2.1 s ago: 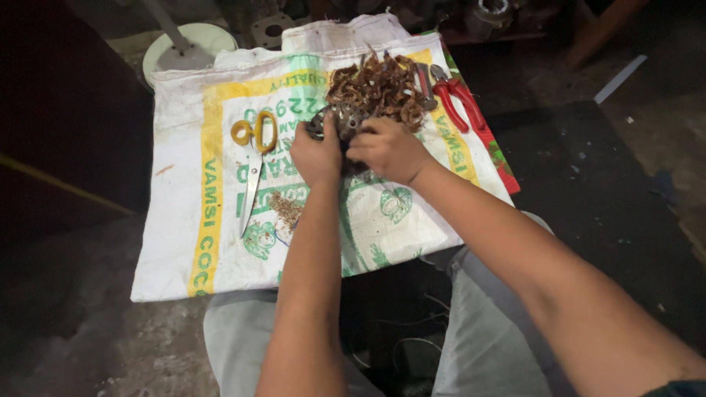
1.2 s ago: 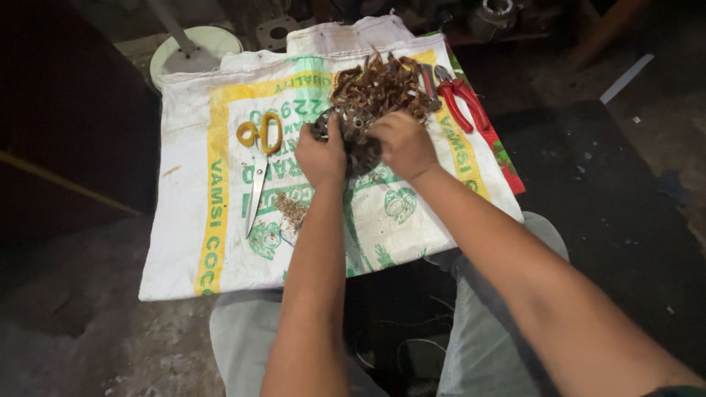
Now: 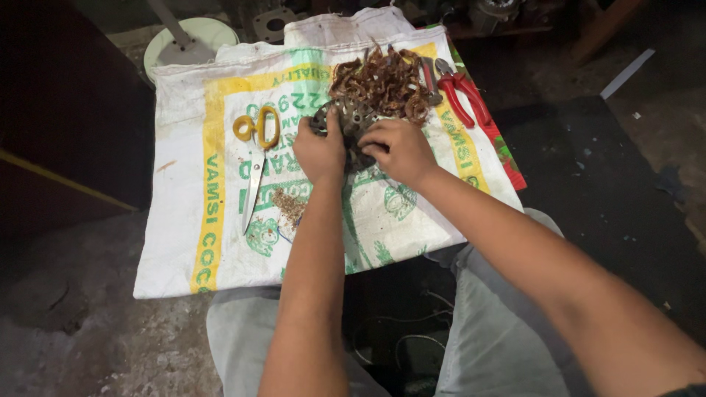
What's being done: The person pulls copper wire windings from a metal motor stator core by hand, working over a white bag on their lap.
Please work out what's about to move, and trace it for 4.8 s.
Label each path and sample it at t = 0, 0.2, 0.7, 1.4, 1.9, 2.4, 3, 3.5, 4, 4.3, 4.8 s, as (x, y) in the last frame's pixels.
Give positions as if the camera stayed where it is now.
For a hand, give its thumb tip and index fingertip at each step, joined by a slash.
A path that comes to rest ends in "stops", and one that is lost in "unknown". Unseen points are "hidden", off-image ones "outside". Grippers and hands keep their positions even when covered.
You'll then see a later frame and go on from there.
left hand: (333, 109)/(317, 122) (332, 109)/(319, 124) (334, 108)/(320, 123) (335, 110)/(316, 118) (334, 111)/(318, 124) (332, 110)/(319, 122) (333, 109)/(316, 121) (333, 110)/(317, 123) (332, 111)/(313, 122) (328, 113)/(315, 123) (312, 122)/(299, 114)
right hand: (365, 151)/(363, 143) (362, 147)/(362, 137) (363, 145)/(364, 138) (365, 138)/(363, 132) (361, 136)/(362, 131) (367, 148)/(364, 147) (364, 158)/(357, 157) (368, 147)/(365, 145) (396, 126)/(396, 120) (403, 126)/(399, 117) (404, 126)/(399, 118)

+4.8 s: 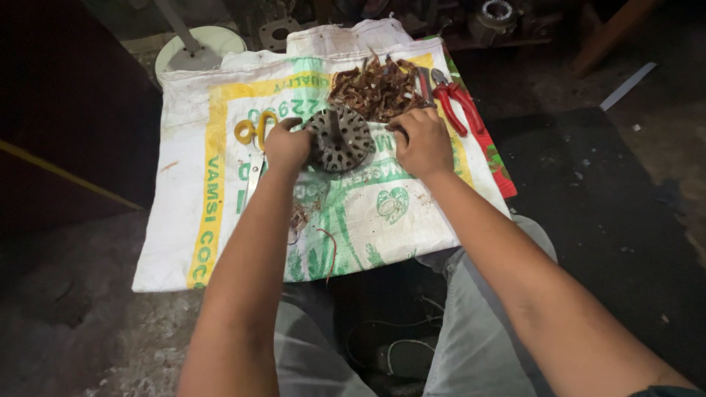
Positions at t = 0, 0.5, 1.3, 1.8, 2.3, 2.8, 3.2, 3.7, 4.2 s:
short rusty metal rod: (396, 128) (396, 129) (391, 130) (392, 130) (386, 133) (388, 131) (387, 132) (384, 133) (381, 134)
left hand: (311, 129)/(298, 121) (317, 137)/(302, 152) (319, 127)/(316, 126) (331, 137)/(292, 119) (340, 152)/(309, 117) (324, 140)/(297, 115) (337, 149)/(300, 116) (347, 154)/(317, 111) (340, 149)/(319, 111)
right hand: (397, 133)/(393, 126) (397, 134)/(392, 128) (395, 133)/(390, 131) (394, 133)/(390, 132) (392, 136)/(386, 134) (393, 135)/(388, 131) (392, 138)/(386, 134) (388, 140)/(382, 135) (371, 167)/(360, 165)

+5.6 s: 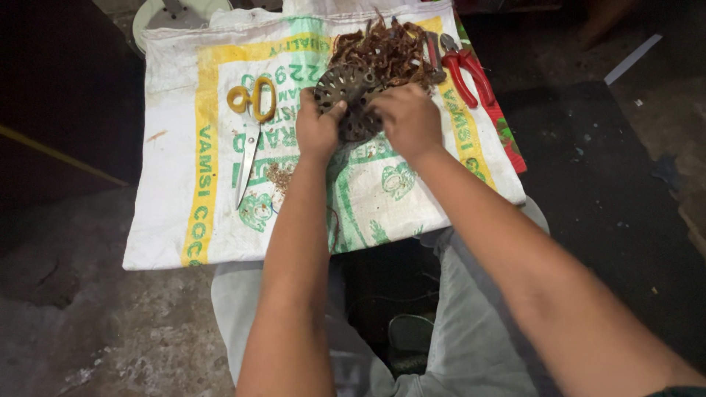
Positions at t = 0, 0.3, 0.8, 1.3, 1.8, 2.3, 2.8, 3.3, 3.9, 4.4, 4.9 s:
right hand: (378, 115)/(370, 112) (384, 114)/(375, 103) (383, 113)/(372, 107) (377, 108)/(369, 101) (383, 110)/(374, 100) (370, 120)/(365, 112) (372, 123)/(364, 121) (370, 114)/(360, 113) (367, 134)/(353, 130) (375, 126)/(363, 124) (378, 120)/(361, 115)

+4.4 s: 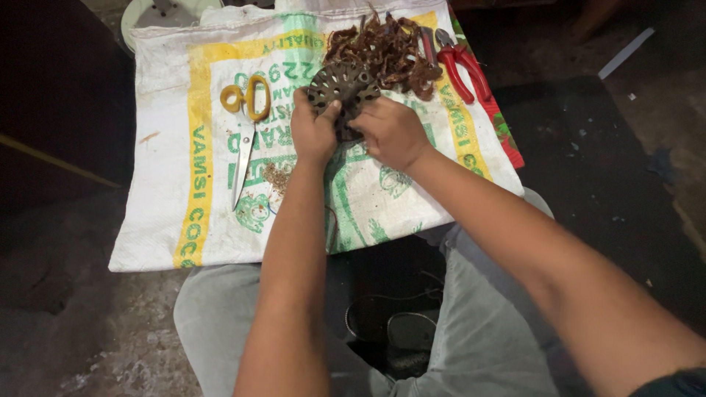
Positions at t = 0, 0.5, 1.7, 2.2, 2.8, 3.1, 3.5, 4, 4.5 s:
right hand: (371, 125)/(358, 123) (374, 119)/(357, 114) (370, 115)/(356, 119) (371, 114)/(357, 116) (373, 123)/(355, 114) (375, 112)/(364, 102) (366, 130)/(350, 123) (373, 126)/(355, 115) (368, 122)/(352, 116)

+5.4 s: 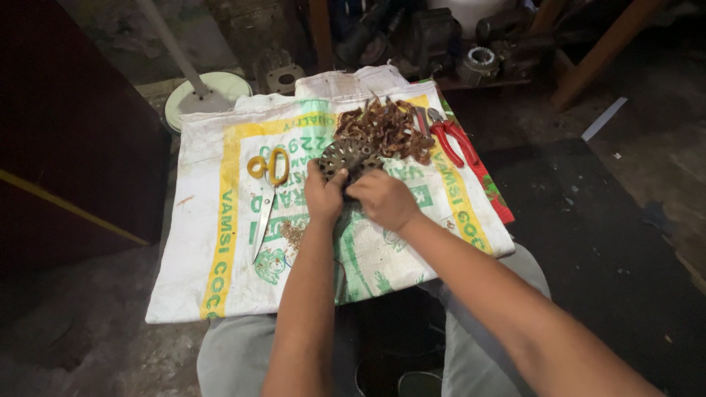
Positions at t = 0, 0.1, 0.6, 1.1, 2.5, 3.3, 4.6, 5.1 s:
right hand: (363, 195)/(350, 192) (373, 181)/(361, 171) (380, 181)/(364, 175) (364, 197)/(353, 194) (385, 180)/(371, 173) (372, 181)/(358, 176) (369, 186)/(356, 185) (374, 196)/(359, 192)

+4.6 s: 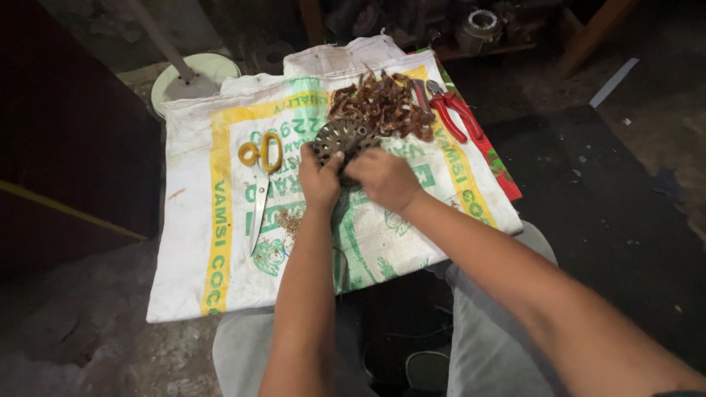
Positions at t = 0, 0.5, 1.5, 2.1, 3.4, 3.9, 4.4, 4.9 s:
short rusty metal rod: (361, 150) (361, 153) hidden (362, 148) hidden hidden (386, 138) (380, 135)
left hand: (337, 153)/(319, 142) (339, 153)/(320, 143) (338, 153)/(320, 145) (326, 144)/(315, 144) (336, 149)/(314, 143) (336, 151)/(313, 144) (341, 152)/(318, 126) (365, 166)/(355, 163)
right hand: (366, 167)/(351, 167) (371, 177)/(356, 173) (366, 163)/(352, 158) (362, 165)/(349, 160) (371, 155)/(361, 148) (364, 159)/(358, 156) (381, 138)/(381, 131) (385, 127)/(383, 117)

